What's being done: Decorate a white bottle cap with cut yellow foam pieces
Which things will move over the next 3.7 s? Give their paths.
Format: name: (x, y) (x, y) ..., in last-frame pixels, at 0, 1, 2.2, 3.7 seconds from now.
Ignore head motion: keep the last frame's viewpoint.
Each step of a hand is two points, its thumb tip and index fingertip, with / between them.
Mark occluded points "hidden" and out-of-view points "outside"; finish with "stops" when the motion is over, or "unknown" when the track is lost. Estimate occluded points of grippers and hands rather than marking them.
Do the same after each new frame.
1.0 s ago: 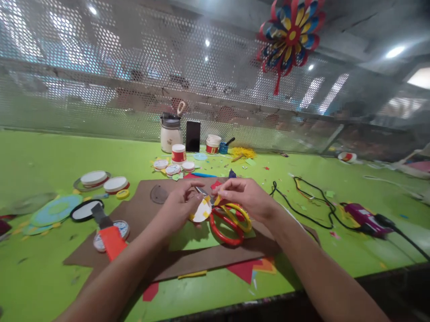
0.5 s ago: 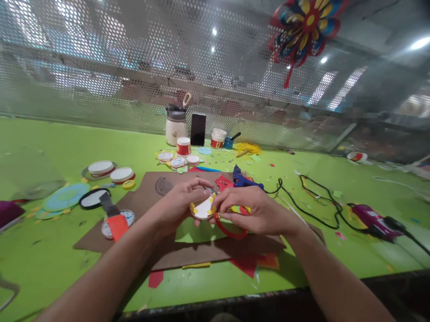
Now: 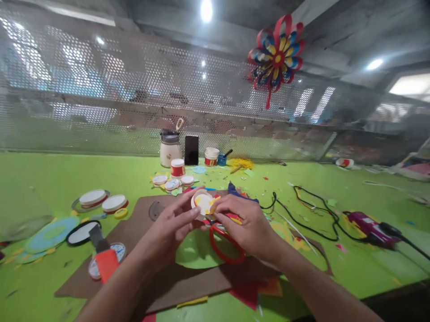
white bottle cap with yellow tabs: (203, 203) (204, 216) (183, 191) (201, 206)
blue hot glue gun: (238, 192) (238, 192) (236, 195) (250, 207)
left hand: (202, 208)/(205, 189) (197, 216)/(210, 202) (173, 190)/(177, 187) (192, 201)/(209, 193)
right hand: (216, 215)/(213, 220) (226, 198)/(229, 202) (235, 202)/(237, 197) (254, 223)/(242, 199)

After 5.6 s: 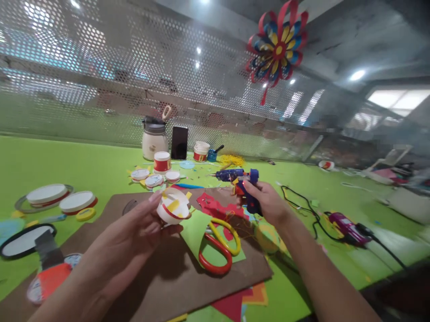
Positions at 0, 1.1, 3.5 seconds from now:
blue hot glue gun: (242, 182) (227, 199) (222, 197)
small yellow foam strip: (189, 194) (189, 194) (222, 222)
right hand: (244, 182)/(237, 193) (231, 208)/(222, 194) (221, 235)/(211, 214)

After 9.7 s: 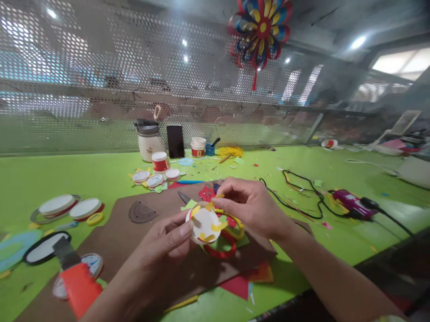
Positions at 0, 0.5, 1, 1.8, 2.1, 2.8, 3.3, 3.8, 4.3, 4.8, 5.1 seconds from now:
right hand: (215, 202)/(218, 206) (208, 212)/(219, 209) (206, 212)/(217, 209) (214, 205)/(218, 208) (214, 204)/(217, 208) (212, 211)/(213, 210) (213, 209)/(214, 207) (213, 205)/(217, 209) (213, 205)/(217, 209) (211, 211)/(213, 214) (211, 210)/(213, 211)

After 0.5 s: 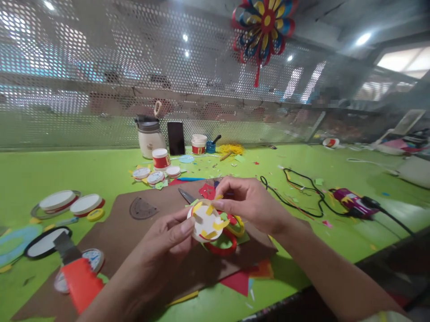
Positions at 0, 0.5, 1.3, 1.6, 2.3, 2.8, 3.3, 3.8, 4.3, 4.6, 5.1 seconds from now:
right hand: (209, 208)/(220, 206) (207, 208)/(218, 206) (215, 201)/(219, 204) (215, 201)/(218, 205) (213, 208)/(214, 206) (214, 205)/(215, 204) (214, 201)/(218, 205) (214, 201)/(218, 206) (212, 207)/(214, 211) stops

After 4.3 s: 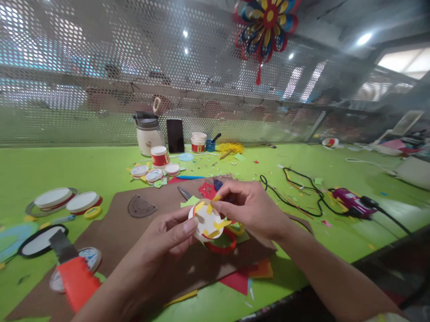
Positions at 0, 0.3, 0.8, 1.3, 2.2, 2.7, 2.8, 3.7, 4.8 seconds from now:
left hand: (203, 220)/(219, 200) (202, 219)/(218, 205) (203, 221)/(221, 207) (203, 220)/(220, 208) (200, 223)/(217, 207) (201, 233)/(214, 202) (206, 236)/(214, 202) unknown
right hand: (212, 206)/(214, 210) (212, 206)/(214, 206) (211, 206)/(218, 209) (211, 207)/(217, 210) (213, 207)/(215, 211) (217, 214)/(217, 216) (219, 212)/(219, 217) (227, 193)/(225, 196) (228, 188)/(230, 191)

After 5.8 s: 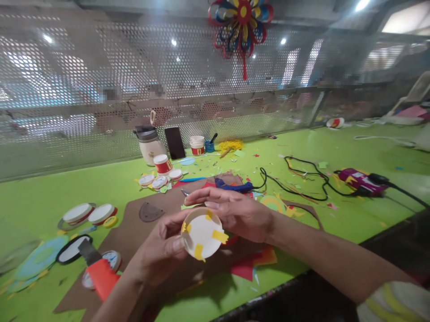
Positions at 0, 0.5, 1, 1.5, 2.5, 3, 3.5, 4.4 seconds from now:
white bottle cap with yellow tabs: (202, 233) (198, 224) (196, 217) (187, 205) (192, 202) (198, 218) (194, 221) (202, 215)
small yellow foam strip: (209, 215) (205, 202) (199, 195) (183, 193) (200, 190) (206, 203) (205, 202) (210, 203)
left hand: (188, 243)/(205, 214) (182, 235)/(201, 204) (188, 226)/(201, 198) (199, 215)/(188, 192) (198, 216)/(187, 189) (206, 240)/(191, 200) (204, 249)/(184, 204) (210, 236)/(198, 201)
right hand: (207, 211)/(191, 201) (215, 187)/(207, 183) (218, 214)/(193, 209) (195, 257)/(182, 210) (212, 222)/(201, 194) (208, 209)/(209, 201) (206, 244)/(204, 235) (208, 202)/(215, 204)

